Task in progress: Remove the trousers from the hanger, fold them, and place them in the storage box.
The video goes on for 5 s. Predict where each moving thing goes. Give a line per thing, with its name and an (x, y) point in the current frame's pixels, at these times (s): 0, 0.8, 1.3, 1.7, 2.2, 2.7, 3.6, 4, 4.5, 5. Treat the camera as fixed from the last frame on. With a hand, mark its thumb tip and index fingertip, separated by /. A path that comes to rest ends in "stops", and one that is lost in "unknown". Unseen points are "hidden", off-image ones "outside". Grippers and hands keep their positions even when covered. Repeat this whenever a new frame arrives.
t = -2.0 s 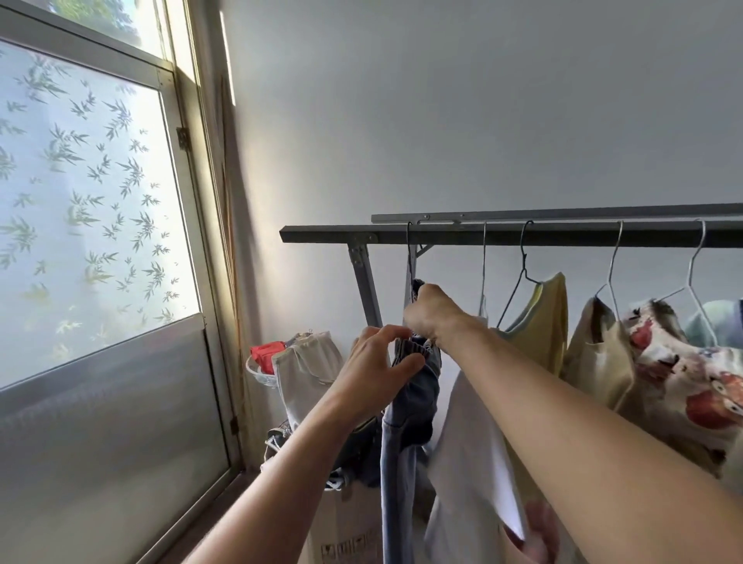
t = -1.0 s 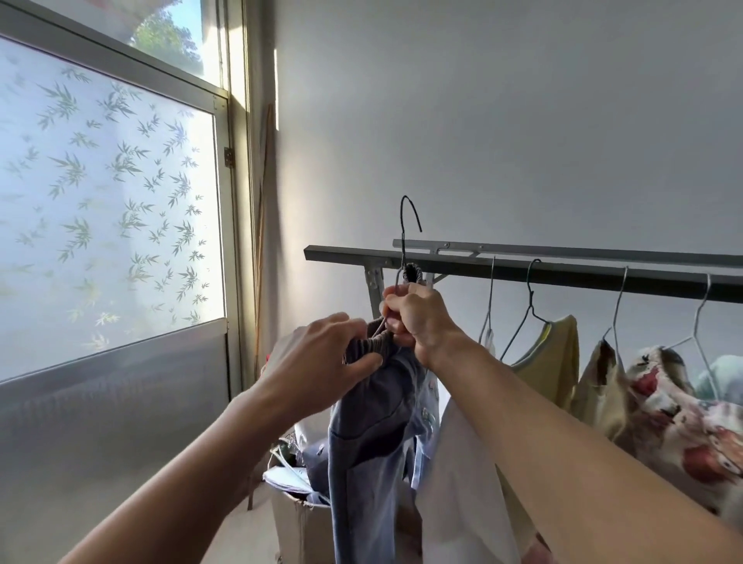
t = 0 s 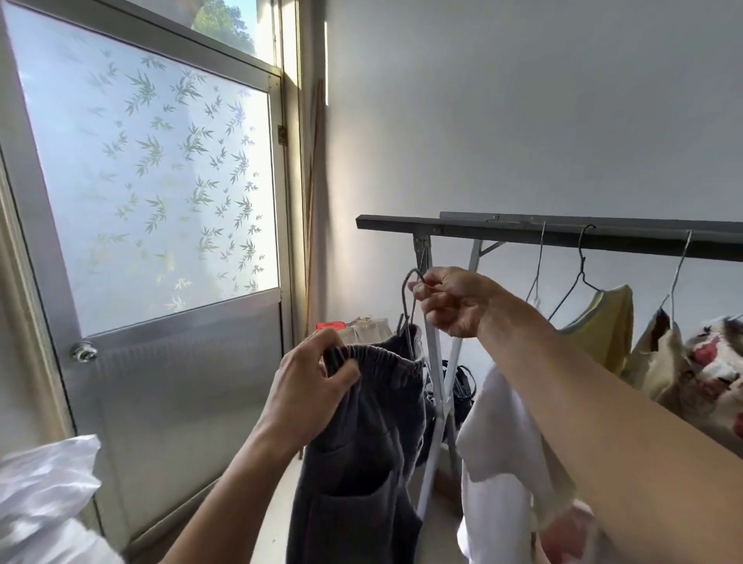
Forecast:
dark grey denim trousers: (362, 459) (304, 452) (312, 447) (348, 480) (409, 485) outside outside outside outside outside
black wire hanger: (409, 305) (449, 301) (460, 320) (497, 300) stops
left hand: (354, 361)/(343, 368) (310, 347)/(297, 354) (315, 330)/(312, 336) (352, 321)/(357, 326) (348, 400)/(318, 365) (443, 407)/(428, 380) (429, 408)/(419, 398) (509, 410)/(461, 399) (500, 392)/(459, 351) (484, 388)/(493, 413)
right hand: (418, 286)/(418, 285) (467, 283)/(453, 281) (474, 306)/(467, 314) (327, 356)/(351, 325) (441, 327)/(428, 323) (578, 375)/(576, 324) (610, 430)/(641, 435) (536, 410)/(567, 380) (545, 404)/(559, 349) (581, 424)/(544, 383)

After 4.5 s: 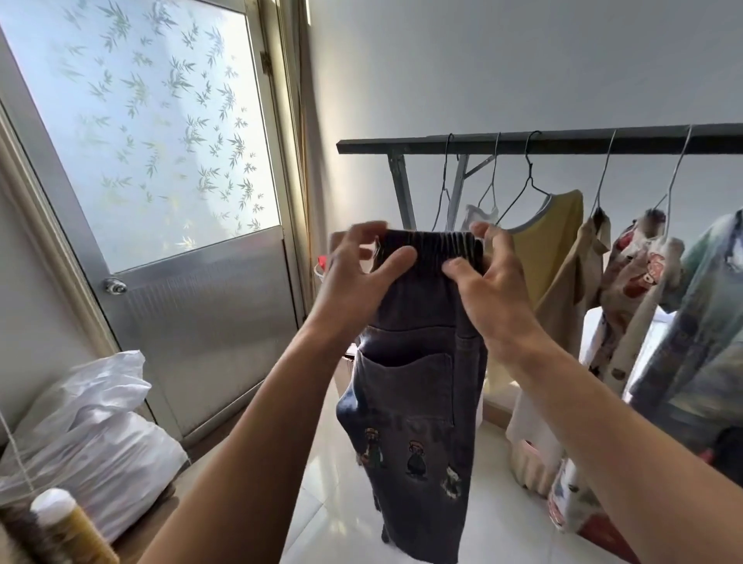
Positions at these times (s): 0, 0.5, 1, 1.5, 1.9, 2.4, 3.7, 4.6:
dark grey denim trousers: (418, 390) (424, 392) (442, 416) (433, 410) (436, 456) (422, 405) (419, 411) (418, 413)
left hand: (413, 249)/(393, 229) (407, 250)/(414, 267) (395, 346)/(405, 335) (380, 343)/(395, 342) (383, 391)/(389, 379) (392, 379)/(396, 348) (368, 341)/(369, 315) (378, 330)/(369, 326)
right hand: (443, 254)/(464, 221) (457, 258)/(460, 252) (477, 298)/(459, 292) (488, 351)/(462, 325) (478, 336)/(470, 339) (465, 399)/(454, 356) (471, 338)/(468, 319) (482, 330)/(486, 323)

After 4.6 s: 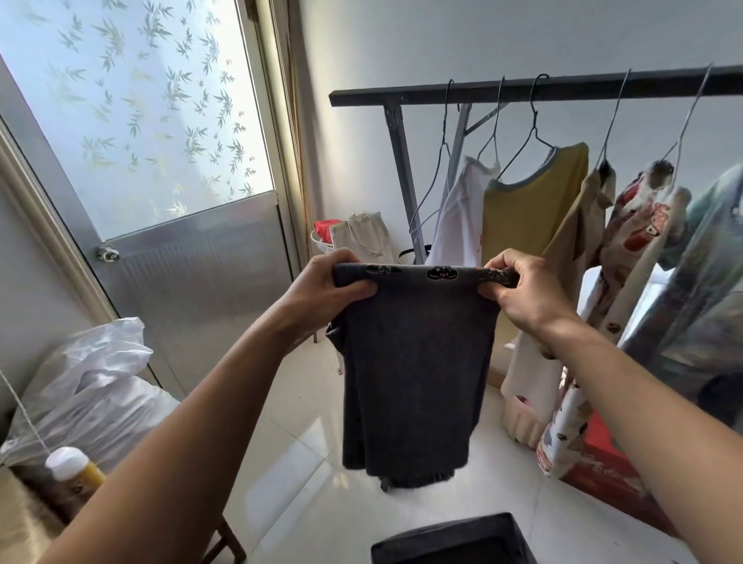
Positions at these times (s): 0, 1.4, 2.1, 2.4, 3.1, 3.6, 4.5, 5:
dark grey denim trousers: (414, 366) (425, 342) (394, 341) (380, 346) (348, 352) (392, 394) outside outside
left hand: (375, 285)/(365, 283) (368, 355)/(393, 346) (354, 316)/(355, 306) (364, 317)/(367, 309) (328, 324)/(351, 333) (354, 360)/(370, 365) outside outside
right hand: (479, 286)/(484, 279) (451, 266)/(440, 269) (438, 326)/(446, 294) (389, 359)/(393, 293) (336, 347)/(346, 321) (408, 369)/(403, 376) (438, 554)/(438, 555) outside

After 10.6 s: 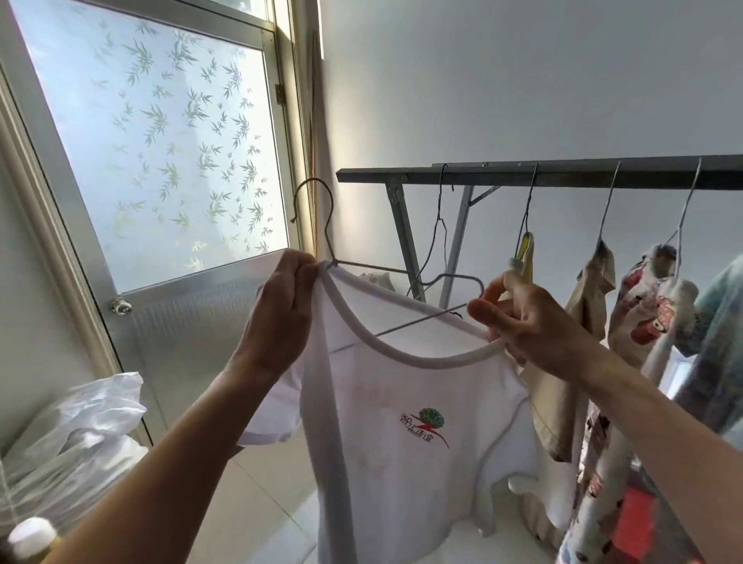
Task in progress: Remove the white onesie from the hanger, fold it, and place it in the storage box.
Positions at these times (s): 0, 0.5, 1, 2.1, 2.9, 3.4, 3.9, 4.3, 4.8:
white onesie with red print: (401, 424) (345, 433) (371, 436) (344, 386) (351, 406) (343, 446) (321, 444) (348, 437) (349, 460)
grey wire hanger: (366, 302) (380, 332) (449, 301) (478, 221) (485, 245) stops
left hand: (312, 260)/(319, 275) (332, 297)/(337, 312) (330, 300)/(336, 319) (360, 304)/(353, 324) (381, 287)/(376, 300) (302, 292)/(302, 311) (272, 317)/(273, 336) (263, 310)/(268, 329) (339, 325)/(338, 345)
right hand: (466, 302)/(479, 301) (464, 291)/(486, 326) (535, 251)/(567, 278) (482, 215)/(485, 232) (379, 304)/(382, 306) (405, 387)/(436, 382) (436, 326)/(441, 337) (436, 316)/(438, 331) (373, 327)/(376, 348)

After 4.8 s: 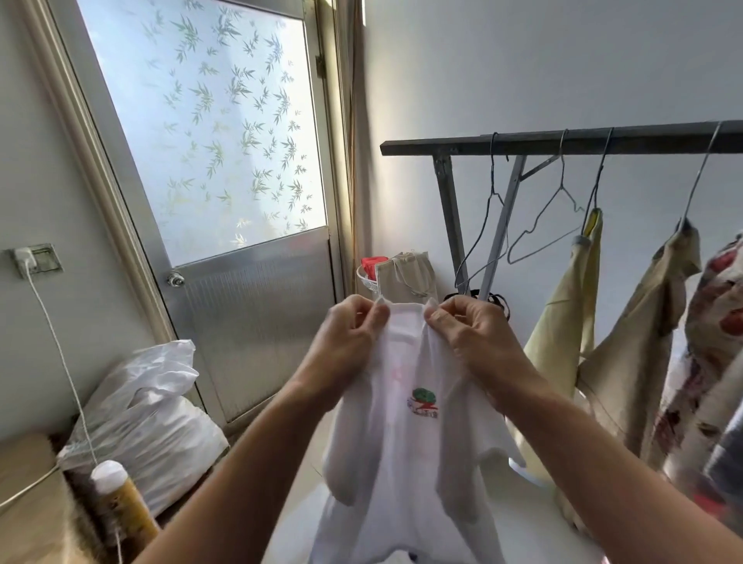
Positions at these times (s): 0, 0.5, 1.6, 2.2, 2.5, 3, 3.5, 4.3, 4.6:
white onesie with red print: (409, 436) (437, 446) (410, 398) (398, 379) (406, 392) (394, 416) (430, 393) (415, 408) (421, 424)
left hand: (388, 301)/(387, 321) (398, 296)/(419, 317) (436, 269)/(423, 280) (387, 270)/(376, 277) (417, 243)/(406, 272) (421, 255)/(403, 276) (404, 351)/(403, 327) (392, 340)/(385, 326) (377, 308)/(384, 312)
right hand: (424, 304)/(427, 326) (410, 303)/(410, 318) (445, 367)/(446, 343) (514, 302)/(513, 320) (488, 304)/(492, 303) (394, 392)/(397, 372) (434, 322)/(433, 327) (433, 352)/(438, 334) (443, 318)/(437, 315)

